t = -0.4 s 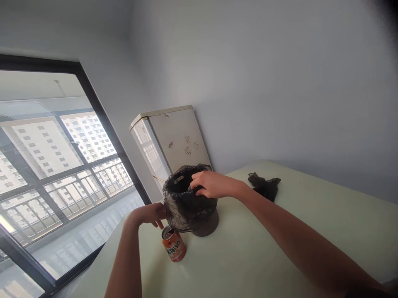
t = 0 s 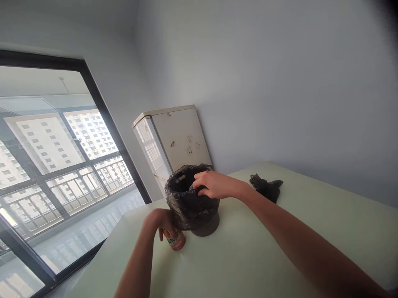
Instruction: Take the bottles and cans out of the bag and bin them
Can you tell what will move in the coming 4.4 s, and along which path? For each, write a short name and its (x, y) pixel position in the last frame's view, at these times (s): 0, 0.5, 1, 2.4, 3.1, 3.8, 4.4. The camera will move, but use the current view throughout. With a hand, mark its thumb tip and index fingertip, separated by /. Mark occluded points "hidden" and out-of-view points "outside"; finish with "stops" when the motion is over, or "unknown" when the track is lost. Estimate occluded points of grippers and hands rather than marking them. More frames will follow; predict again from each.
orange drink can: (175, 238) (175, 213) (175, 178) (185, 195) stops
black plastic bin liner: (191, 199) (190, 199) (192, 201) (190, 206) (187, 203) (183, 197) (184, 192)
dark brown plastic waste bin: (197, 207) (197, 207) (197, 207) (197, 217) stops
right hand: (200, 194)/(201, 195) (199, 194)/(200, 196) (198, 196)/(201, 197) (205, 170)/(208, 179) (212, 188)/(208, 189) (207, 164)/(210, 166) (212, 160)/(212, 157)

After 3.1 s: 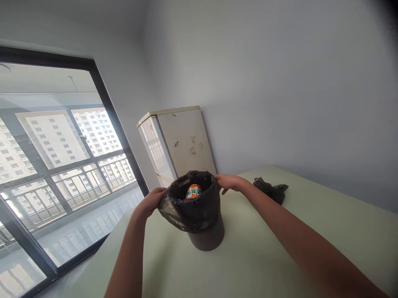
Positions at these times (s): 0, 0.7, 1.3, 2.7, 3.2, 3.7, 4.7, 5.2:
black plastic bin liner: (191, 204) (187, 197) (189, 192) (187, 182) (187, 183) (188, 187) stops
left hand: (174, 193)/(173, 196) (153, 181)/(151, 180) (150, 186)/(152, 182) (135, 184)/(132, 179) (139, 181)/(134, 181) (140, 193)/(141, 189) (171, 185)/(174, 190) (164, 177)/(175, 174)
right hand: (216, 189)/(212, 190) (212, 165)/(215, 168) (218, 161)/(218, 158) (228, 151)/(231, 153) (223, 158)/(224, 155) (221, 165)/(221, 161) (220, 160)/(220, 156) (209, 172)/(217, 168)

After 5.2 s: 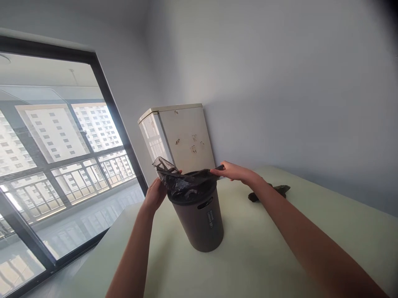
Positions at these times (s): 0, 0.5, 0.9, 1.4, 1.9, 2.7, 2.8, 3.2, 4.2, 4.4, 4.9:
black plastic bin liner: (189, 184) (190, 186) (189, 189) (192, 187) (197, 190) (196, 193) (198, 194) (200, 195) (197, 192) (194, 190) (191, 192)
left hand: (166, 174)/(176, 171) (154, 172)/(164, 172) (151, 172)/(154, 173) (163, 171)/(171, 167) (169, 175)/(180, 169) (183, 188)/(188, 188) (188, 189)/(191, 189) (194, 198)/(196, 197) (184, 186)/(191, 181) (179, 181)/(183, 174) (178, 180)/(183, 178)
right hand: (211, 170)/(219, 166) (210, 165)/(215, 169) (212, 163)/(221, 166) (220, 162)/(224, 171) (212, 158)/(214, 177) (195, 178)/(193, 167) (195, 174)/(196, 165) (195, 174)/(205, 167) (195, 184)/(197, 171) (193, 182)/(198, 171) (194, 172)/(197, 172)

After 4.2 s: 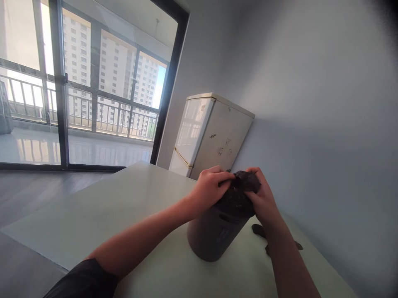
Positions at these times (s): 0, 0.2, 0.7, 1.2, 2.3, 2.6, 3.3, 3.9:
black plastic bin liner: (238, 193) (235, 190) (231, 189) (236, 191) (237, 198) (237, 198) (231, 195) (229, 190)
left hand: (228, 180)/(237, 180) (226, 173)/(234, 169) (227, 172)/(232, 173) (237, 184)/(238, 189) (232, 184)/(234, 190) (236, 184)/(233, 195) (232, 179)/(236, 187) (209, 171)/(214, 175)
right hand: (239, 185)/(245, 175) (240, 182)/(246, 175) (246, 175)/(243, 176) (233, 189)/(237, 184) (238, 185)/(248, 177) (239, 187)/(242, 188) (237, 182)/(236, 191) (248, 184)/(251, 195)

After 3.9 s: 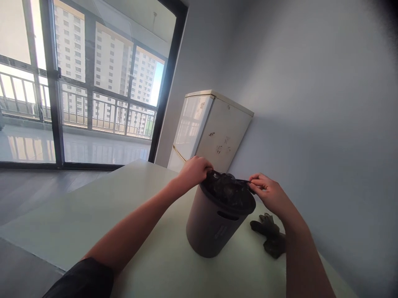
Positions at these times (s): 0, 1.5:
black plastic bin liner: (228, 189) (238, 191)
left hand: (208, 169)/(214, 173) (237, 178)/(245, 166)
right hand: (247, 182)/(250, 193) (237, 182)/(236, 188)

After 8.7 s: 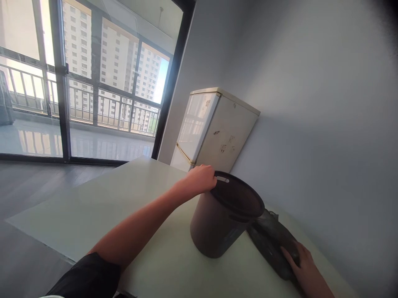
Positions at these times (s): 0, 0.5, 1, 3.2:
black plastic bin liner: (274, 242) (282, 244) (281, 226) (261, 263)
right hand: (284, 247)/(288, 237) (299, 248)/(304, 250) (284, 251)/(286, 238) (278, 229)/(274, 223)

